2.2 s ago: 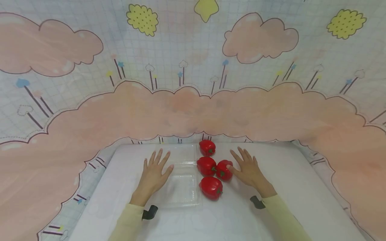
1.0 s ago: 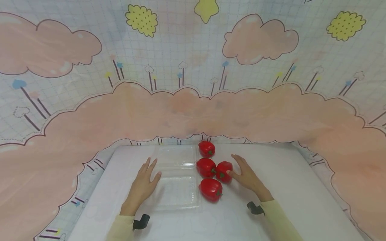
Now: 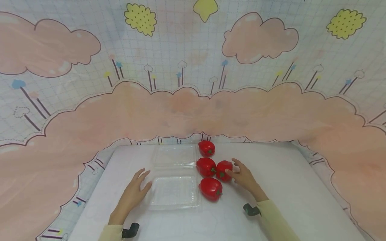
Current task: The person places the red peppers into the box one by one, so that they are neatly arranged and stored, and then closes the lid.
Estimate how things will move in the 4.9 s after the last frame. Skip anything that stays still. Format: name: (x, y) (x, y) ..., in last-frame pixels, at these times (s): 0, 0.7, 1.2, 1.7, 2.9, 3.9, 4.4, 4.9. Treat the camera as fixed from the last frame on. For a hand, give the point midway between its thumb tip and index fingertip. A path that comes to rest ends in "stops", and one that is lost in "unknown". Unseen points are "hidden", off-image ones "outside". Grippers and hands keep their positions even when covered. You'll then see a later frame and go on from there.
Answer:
red bell pepper: (224, 171) (224, 171) (224, 171) (225, 171) (220, 162) (207, 168) (199, 176) (189, 181)
right hand: (225, 165) (222, 167) (221, 167) (222, 165) (219, 158) (204, 165) (195, 174) (187, 177)

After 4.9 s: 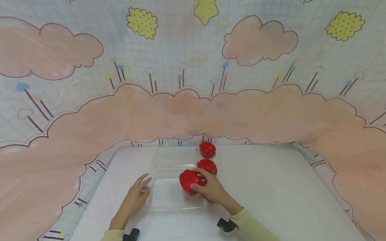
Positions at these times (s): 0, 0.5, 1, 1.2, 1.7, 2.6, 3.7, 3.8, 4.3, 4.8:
red bell pepper: (190, 182) (184, 183) (176, 185) (174, 184) (170, 186) (166, 189) (165, 182) stops
right hand: (187, 179) (181, 179) (173, 180) (171, 179) (167, 180) (163, 183) (166, 178) stops

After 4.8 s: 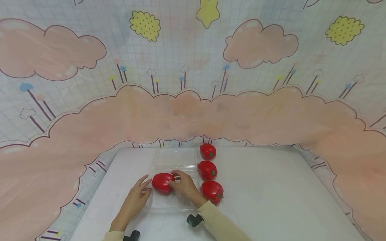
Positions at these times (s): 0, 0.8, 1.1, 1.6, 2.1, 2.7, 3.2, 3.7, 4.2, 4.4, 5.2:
right hand: (166, 178) (164, 173) (166, 172) (174, 171) (183, 174) (193, 177) (199, 180) (203, 184) (204, 188) stops

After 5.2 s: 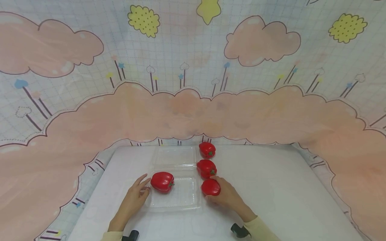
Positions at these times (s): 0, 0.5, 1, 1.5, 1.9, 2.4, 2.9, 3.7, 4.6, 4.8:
red bell pepper: (212, 189) (216, 184) (218, 178) (213, 176) (208, 176) (199, 175) (193, 177) (185, 180) stops
right hand: (205, 189) (210, 185) (212, 179) (208, 177) (201, 176) (194, 174) unknown

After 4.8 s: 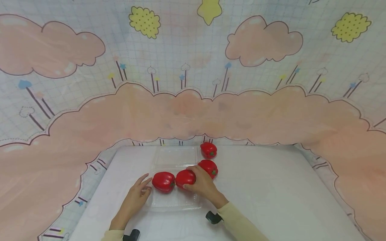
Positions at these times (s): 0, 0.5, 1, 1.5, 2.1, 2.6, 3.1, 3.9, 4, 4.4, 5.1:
right hand: (181, 178) (181, 179) (181, 179) (182, 177) (183, 174) (187, 171) (195, 167) (204, 165) (205, 166) (206, 167) (205, 170)

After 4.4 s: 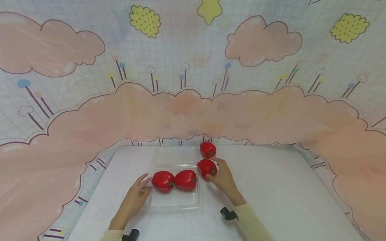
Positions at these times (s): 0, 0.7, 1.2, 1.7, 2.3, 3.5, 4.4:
red bell pepper: (207, 169) (207, 168) (208, 168) (210, 166) (211, 162) (206, 166) (195, 173)
right hand: (205, 167) (205, 169) (205, 169) (208, 166) (210, 163) (205, 167) (194, 173)

